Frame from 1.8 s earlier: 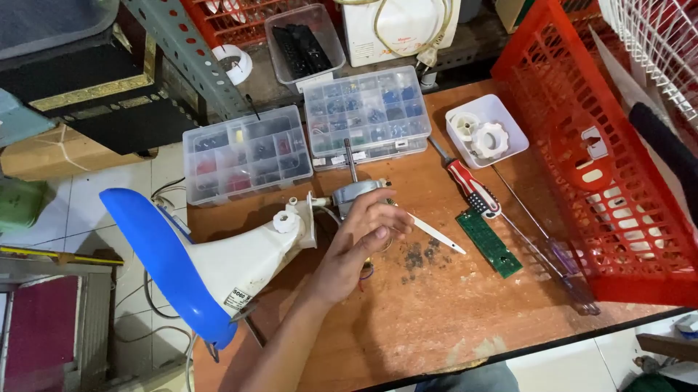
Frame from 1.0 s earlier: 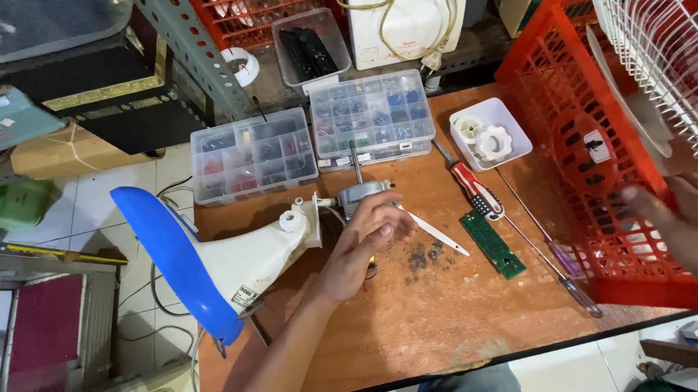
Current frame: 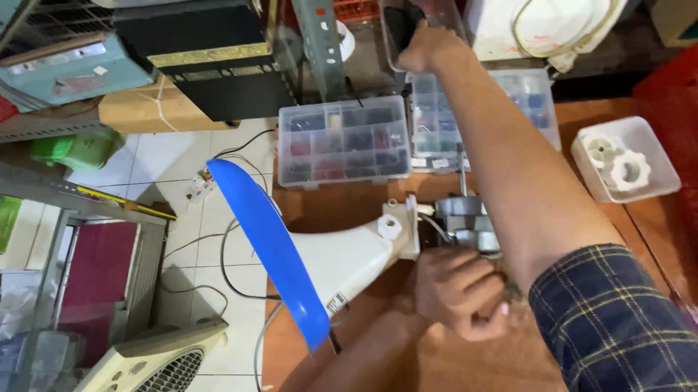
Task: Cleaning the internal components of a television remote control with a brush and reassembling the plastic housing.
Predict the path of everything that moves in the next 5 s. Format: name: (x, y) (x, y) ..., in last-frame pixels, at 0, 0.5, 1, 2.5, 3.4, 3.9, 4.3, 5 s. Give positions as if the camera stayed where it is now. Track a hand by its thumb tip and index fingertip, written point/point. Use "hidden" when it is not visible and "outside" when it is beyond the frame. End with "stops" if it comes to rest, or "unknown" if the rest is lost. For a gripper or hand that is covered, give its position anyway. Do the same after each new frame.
black remote front shell with button holes: (408, 24) (422, 43) (410, 14) (499, 196) (463, 216) (507, 234) (487, 211) (452, 214)
black remote back cover: (397, 28) (445, 46) (404, 19) (511, 243) (519, 275) (537, 324) (523, 297) (511, 289)
gray rubber keypad with colored buttons: hidden hidden hidden hidden (482, 175) (548, 219) (567, 211) (527, 276)
left hand: (503, 300)/(489, 294) (503, 298)/(485, 296) (500, 300)/(486, 297) (489, 235)/(470, 195) (504, 239)/(479, 200) (526, 263)/(508, 211) (487, 239)/(478, 234) (480, 232)/(448, 206)
right hand: (403, 63)/(423, 28) (434, 20)/(429, 28) (414, 56)/(443, 3) (508, 253)/(507, 232) (510, 276)/(529, 239) (541, 228)/(524, 220) (587, 215)/(579, 214) (537, 262)/(552, 254)

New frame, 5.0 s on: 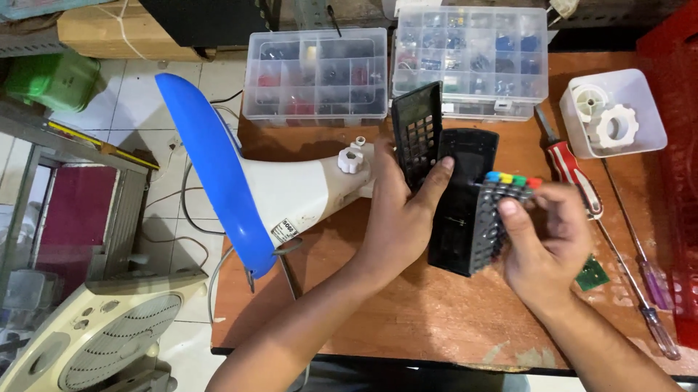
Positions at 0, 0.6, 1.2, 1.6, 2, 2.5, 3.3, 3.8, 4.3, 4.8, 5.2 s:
black remote front shell with button holes: (419, 142) (422, 156) (447, 162) (476, 193) (473, 202) (458, 195) (483, 197) (487, 198) (486, 210) (483, 208) (479, 205)
black remote back cover: (460, 199) (493, 199) (508, 195) stops
gray rubber keypad with colored buttons: (496, 218) (520, 199) (552, 178) (556, 208) (470, 232) (464, 218) (480, 212) (485, 205) (479, 219) (477, 217) (473, 214)
left hand: (446, 160)/(417, 136) (403, 157)/(418, 133) (424, 153)/(460, 133) (459, 176)/(477, 158) (485, 192)/(497, 199) (467, 186)/(456, 162) (486, 195)/(502, 179) (493, 200)/(505, 187) (490, 199)/(490, 200) (485, 193)/(491, 192) (482, 191)/(479, 177)
right hand: (508, 203)/(523, 195) (515, 177)/(528, 170) (553, 160)/(572, 159) (562, 193)/(571, 191) (449, 254)/(447, 248) (509, 193)/(530, 177) (513, 180)/(525, 178) (504, 189)/(530, 175) (497, 197)/(525, 160) (510, 195)/(539, 159) (508, 192)/(538, 153)

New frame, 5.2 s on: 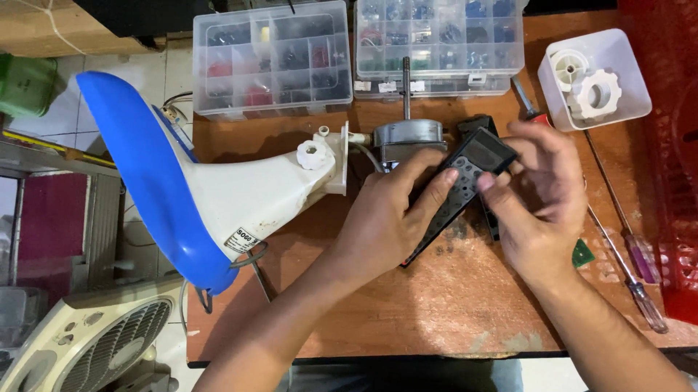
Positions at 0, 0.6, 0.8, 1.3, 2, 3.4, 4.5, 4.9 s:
black remote front shell with button holes: (453, 194) (471, 189) (470, 192) (542, 254) (481, 134) (456, 125) (481, 146) (483, 150)
gray rubber keypad with colored buttons: (447, 205) (466, 206) (470, 219) (483, 253) (474, 186) (455, 167) (499, 120) (503, 137)
left hand: (453, 180)/(451, 164) (463, 195)/(462, 165) (465, 197)/(462, 173) (472, 314)/(442, 257) (467, 213)/(472, 179) (446, 177)/(439, 140) (431, 173)/(440, 142) (430, 168)/(441, 136)
right hand: (483, 177)/(512, 133) (478, 193)/(481, 185) (475, 199)/(491, 173) (537, 310)/(579, 279) (481, 224)/(487, 222) (481, 179)/(471, 162) (512, 150)/(520, 101) (515, 156)/(517, 135)

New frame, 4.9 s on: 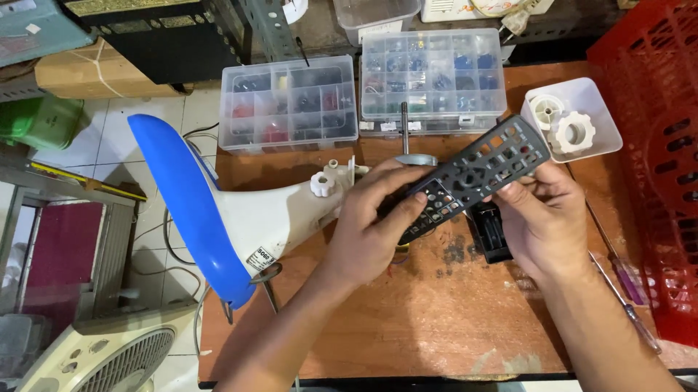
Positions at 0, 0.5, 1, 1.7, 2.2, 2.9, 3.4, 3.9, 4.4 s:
black remote front shell with button holes: (469, 180) (483, 185) (486, 245) (470, 204) (445, 206) (443, 207) (420, 204) (406, 220) (400, 222)
gray rubber keypad with colored buttons: (485, 169) (488, 183) (476, 208) (463, 197) (444, 204) (440, 201) (417, 200) (402, 212) (399, 214)
left hand: (423, 195)/(433, 168) (445, 208)/(448, 175) (456, 237)/(461, 224) (420, 195)/(417, 166) (427, 192)/(417, 166) (445, 198)/(428, 169) (411, 184)/(403, 165) (403, 186)/(401, 166) (394, 180)/(417, 181)
right hand: (498, 185)/(499, 167) (518, 186)/(518, 168) (491, 265)/(508, 255) (471, 200)/(498, 161) (465, 231)/(451, 205) (461, 222)/(453, 211) (467, 219)/(494, 167) (557, 182)/(560, 169) (595, 191)/(595, 188)

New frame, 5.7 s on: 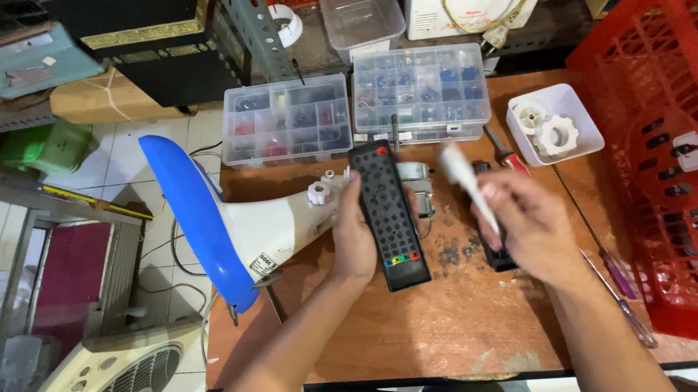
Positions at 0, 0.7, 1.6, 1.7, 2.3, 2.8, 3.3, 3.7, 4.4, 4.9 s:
black remote front shell with button holes: (389, 215) (400, 220) (405, 220) (405, 226) (406, 236) (403, 235) (407, 230) (395, 217) (375, 189) (371, 181)
gray rubber keypad with colored buttons: (387, 207) (400, 213) (407, 213) (407, 219) (409, 229) (406, 229) (410, 224) (397, 211) (374, 181) (388, 179)
white toothbrush: (474, 194) (441, 250) (448, 224) (454, 209) (455, 208) (462, 204) (451, 224) (423, 270) (430, 260) (454, 232)
left hand: (358, 177)/(403, 168) (373, 173)/(420, 192) (383, 183)/(393, 171) (389, 181)/(397, 167) (403, 212)/(424, 174) (397, 217)/(415, 171) (398, 209)/(408, 181) (376, 182)/(407, 167) (352, 163)/(397, 154) (359, 174)/(368, 158)
right hand: (488, 200)/(469, 186) (472, 263)/(451, 262) (479, 235)/(456, 231) (475, 224)/(456, 206) (471, 224)/(455, 202) (484, 218)/(468, 197) (490, 231)/(468, 235) (451, 274)/(426, 277) (447, 273)/(421, 249) (464, 247)/(452, 221)

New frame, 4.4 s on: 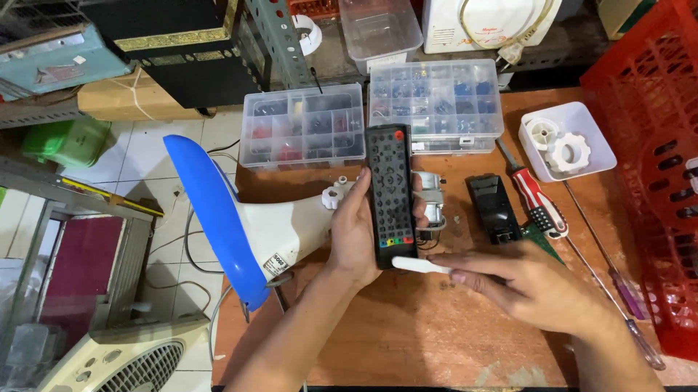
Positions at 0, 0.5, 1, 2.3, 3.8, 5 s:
black remote front shell with button holes: (390, 196) (386, 188) (417, 188) (446, 227) (536, 184) (467, 258)
gray rubber keypad with colored buttons: (390, 188) (403, 187) (416, 186) (447, 224) (535, 195) (467, 267)
white toothbrush: (442, 269) (468, 242) (463, 251) (502, 199) (595, 153) (512, 219)
left hand: (369, 170)/(414, 164) (375, 181)/(384, 166) (420, 192)/(417, 172) (447, 227)/(449, 188) (477, 283)/(480, 257) (471, 259)/(453, 208)
right hand: (458, 282)/(433, 258) (477, 257)/(465, 232) (479, 262)/(455, 243) (515, 217)/(509, 193) (552, 184)/(565, 173) (526, 231)/(521, 221)

